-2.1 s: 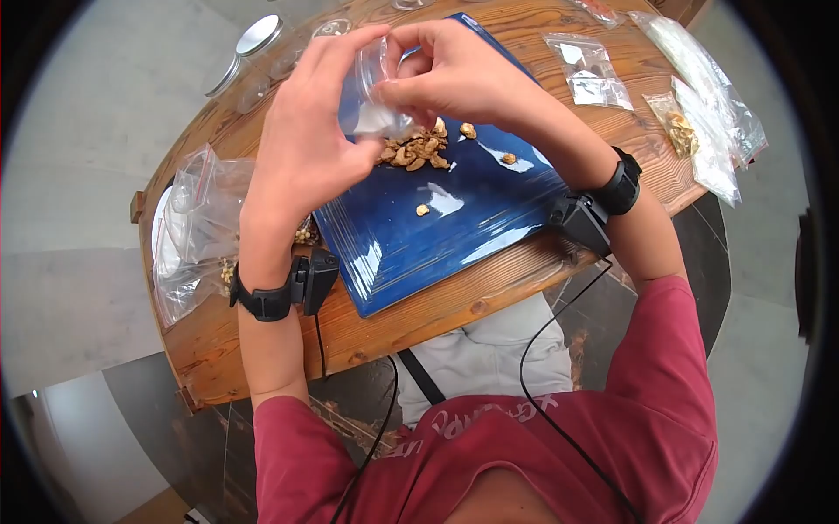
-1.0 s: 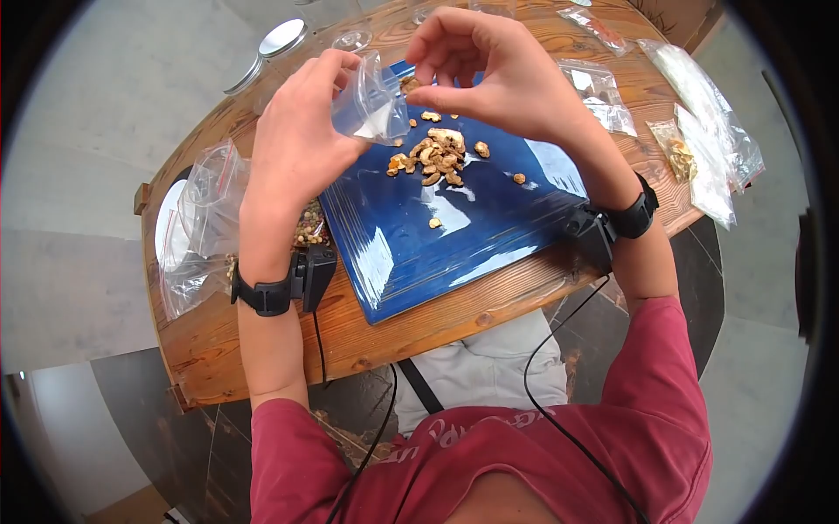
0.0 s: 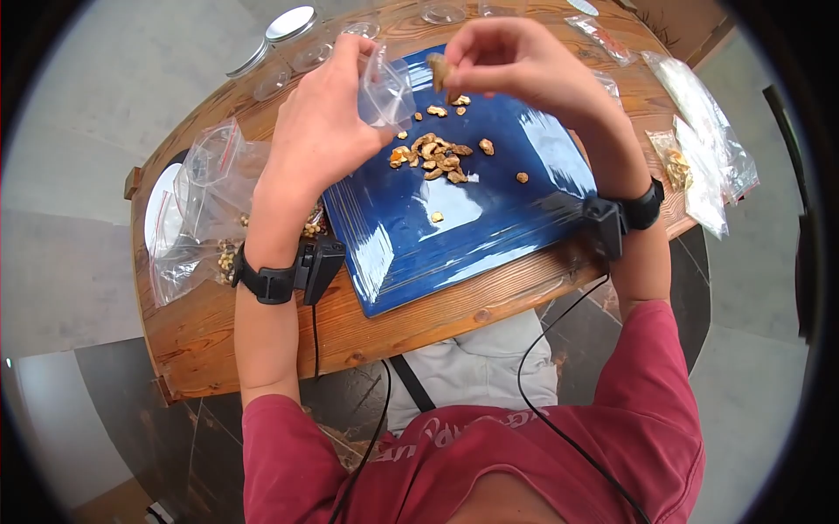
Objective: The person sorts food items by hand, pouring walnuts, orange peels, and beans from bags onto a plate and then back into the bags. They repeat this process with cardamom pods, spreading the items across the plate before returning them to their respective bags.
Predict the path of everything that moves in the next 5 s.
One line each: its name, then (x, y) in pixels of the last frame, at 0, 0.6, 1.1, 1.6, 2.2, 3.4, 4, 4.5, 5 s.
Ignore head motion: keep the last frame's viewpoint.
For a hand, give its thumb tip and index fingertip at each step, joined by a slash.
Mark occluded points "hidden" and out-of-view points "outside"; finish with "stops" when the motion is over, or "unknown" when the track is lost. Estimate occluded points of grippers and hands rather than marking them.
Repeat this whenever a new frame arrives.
small clear zip bag: (385, 92) (392, 82) (377, 80) (399, 89) (410, 94) (359, 74) (394, 92) (385, 83) (403, 94)
left hand: (395, 120)/(372, 54) (418, 116)/(372, 38) (435, 117)/(378, 7) (424, 126)/(401, 37) (431, 132)/(399, 44) (421, 87)/(358, 29) (418, 121)/(393, 43) (411, 107)/(385, 32) (417, 122)/(397, 46)
right hand: (452, 89)/(451, 76) (438, 54)/(437, 47) (439, 150)/(428, 139) (431, 66)/(416, 40) (418, 80)/(420, 61) (438, 149)/(424, 133) (431, 71)/(421, 55) (471, 102)/(454, 88) (430, 73)/(416, 57)

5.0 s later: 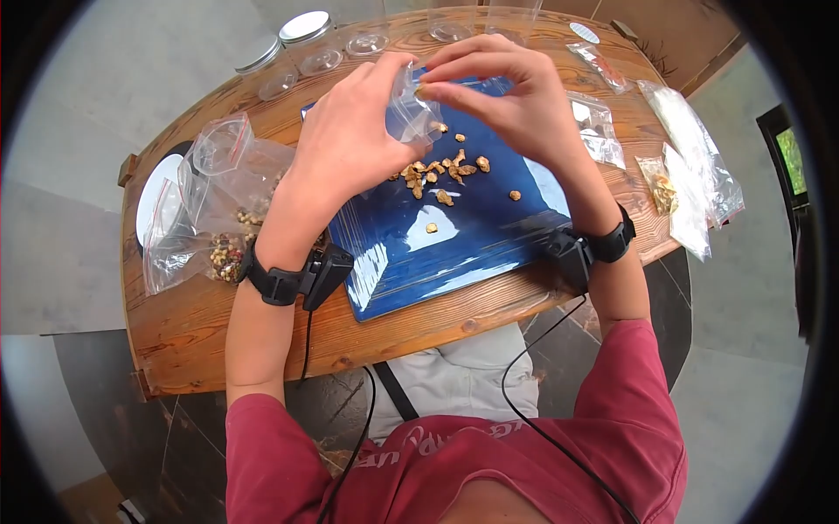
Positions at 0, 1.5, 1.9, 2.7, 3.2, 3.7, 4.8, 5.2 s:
small clear zip bag: (412, 107) (365, 79) (375, 89) (365, 82) (384, 91) (391, 95) (411, 109) (409, 106)
left hand: (422, 135)/(411, 60) (389, 106)/(345, 43) (386, 117)/(357, 49) (380, 116)/(348, 49) (392, 127)/(364, 53) (395, 129)/(369, 56) (416, 147)/(402, 64) (416, 140)/(400, 58)
right hand: (441, 89)/(429, 73) (421, 126)/(413, 112) (404, 70)/(401, 66) (407, 123)/(399, 115) (429, 82)/(424, 69) (456, 127)/(454, 118) (450, 106)/(445, 92) (454, 112)/(445, 97)

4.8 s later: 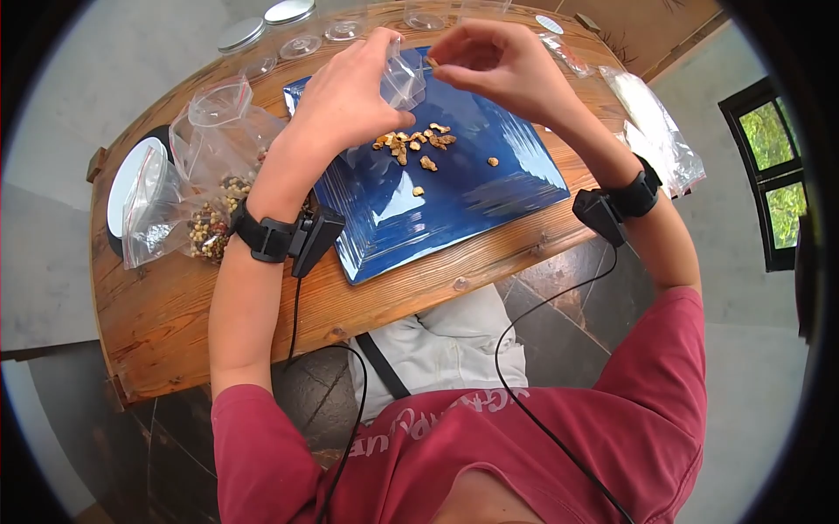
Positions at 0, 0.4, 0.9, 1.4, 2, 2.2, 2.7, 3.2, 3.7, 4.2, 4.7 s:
left hand: (406, 113)/(395, 39) (407, 106)/(395, 33) (403, 109)/(392, 36) (407, 109)/(395, 31) (414, 120)/(408, 42) (417, 123)/(414, 46) (419, 120)/(410, 43) (418, 119)/(415, 46) (416, 113)/(403, 41) (405, 101)/(392, 36) (401, 115)/(391, 48)
right hand: (441, 75)/(436, 63) (442, 81)/(433, 69) (442, 81)/(440, 73) (450, 110)/(440, 97) (455, 70)/(449, 54) (442, 75)/(436, 59) (458, 66)/(466, 63) (489, 143)/(486, 135) (443, 63)/(445, 58) (416, 139)/(415, 130) (432, 47)/(432, 43)

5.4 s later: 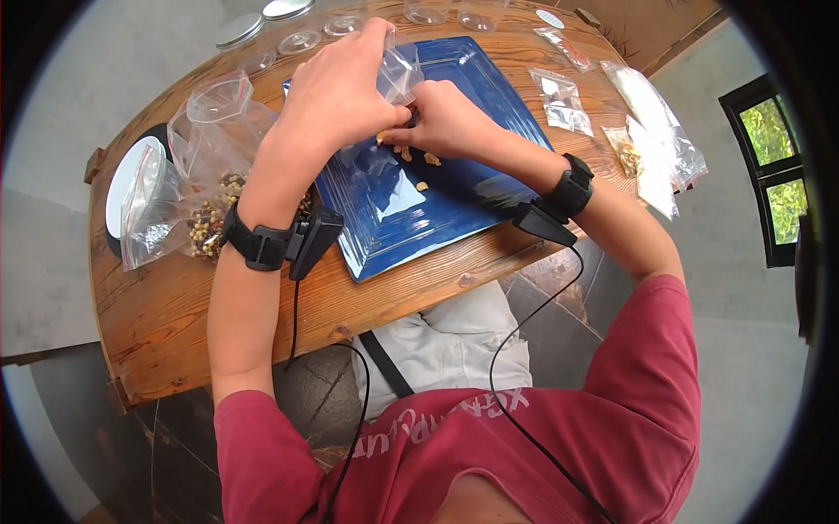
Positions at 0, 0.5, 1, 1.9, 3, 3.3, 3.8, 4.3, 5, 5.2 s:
left hand: (395, 105)/(384, 33) (391, 106)/(386, 31) (400, 112)/(396, 38) (398, 87)/(381, 21) (398, 109)/(394, 39) (386, 99)/(367, 33) (392, 108)/(382, 36) (399, 107)/(390, 34) (401, 109)/(392, 36) (413, 117)/(399, 44)
right hand: (386, 140)/(400, 128) (433, 63)/(442, 60) (411, 48)/(412, 45) (431, 148)/(427, 139) (421, 59)/(420, 49) (438, 146)/(431, 129) (448, 76)/(440, 65) (441, 75)/(433, 65) (440, 53)/(439, 43) (429, 52)/(424, 40)

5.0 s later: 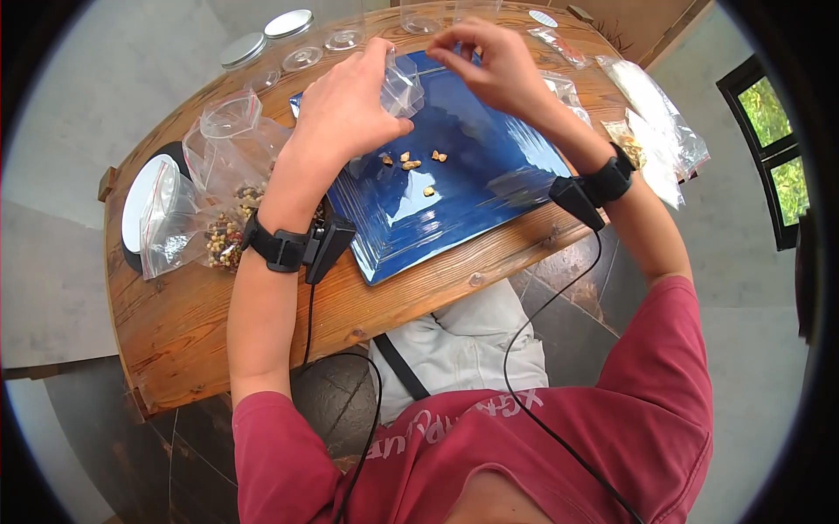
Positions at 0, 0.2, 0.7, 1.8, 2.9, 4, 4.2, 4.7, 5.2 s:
small clear zip bag: (401, 86) (406, 92) (403, 85) (394, 84) (415, 93) (397, 82) (405, 80) (399, 85) (431, 92)
dried orange peel pieces: (412, 162) (412, 162) (412, 162) (397, 164) (427, 191) (427, 191) (427, 191) hidden hidden
left hand: (402, 118)/(388, 49) (413, 125)/(395, 56) (407, 121)/(392, 51) (400, 107)/(376, 51) (412, 123)/(407, 50) (394, 106)/(370, 52) (392, 111)/(373, 57) (387, 110)/(371, 59) (430, 121)/(425, 41)
right hand: (434, 62)/(433, 52) (422, 62)/(417, 51) (442, 160)/(437, 149) (408, 170)/(401, 156) (425, 63)/(426, 60) (415, 44)/(417, 38) (410, 49)/(416, 43) (432, 184)/(428, 178) (446, 68)/(443, 59)

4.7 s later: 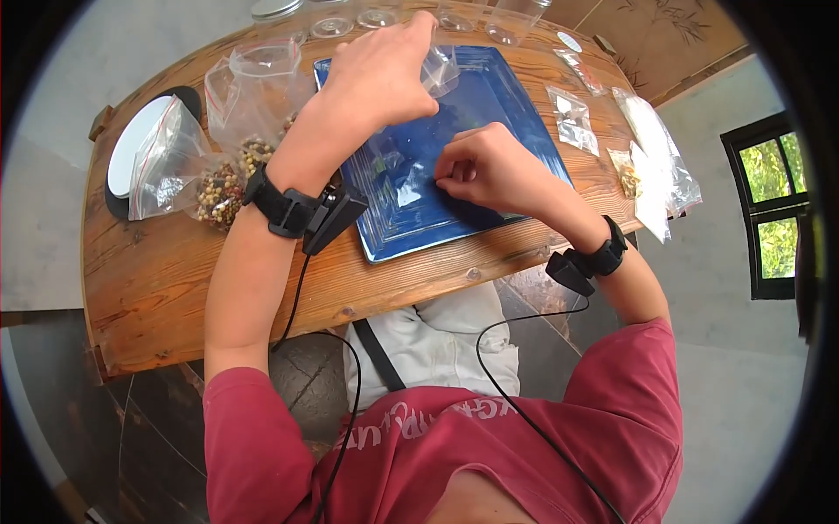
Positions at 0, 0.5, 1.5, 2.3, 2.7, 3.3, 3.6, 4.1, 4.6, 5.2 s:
small clear zip bag: (439, 71) (474, 84) (489, 116) (488, 109) (495, 116) (515, 172) (526, 176) (596, 120) (600, 146) (600, 146)
dried orange peel pieces: hidden hidden (477, 127) (476, 116) (491, 122) (515, 182) (523, 186) (586, 127) (599, 150) (599, 150)
small bag of pale yellow pieces: (625, 174) (625, 174) (625, 174) (625, 174) (625, 174) (625, 174) (625, 174) (625, 174) (628, 169) (453, 71)
left hand: (420, 92)/(418, 39) (463, 112)/(478, 36) (482, 88)/(475, 84) (490, 85)/(482, 76) (489, 84)/(490, 85) (533, 147)/(535, 138) (538, 134)/(550, 116) (520, 129)/(548, 106) (525, 135)/(549, 113) (418, 65)/(423, 64)
right hand: (450, 174)/(447, 167) (497, 66)/(494, 57) (521, 95)/(524, 84) (520, 102)/(525, 96) (536, 115)/(537, 116) (556, 171)/(555, 166) (563, 142)/(557, 136) (610, 99)/(610, 102) (625, 163)/(639, 149) (463, 72)/(472, 61)

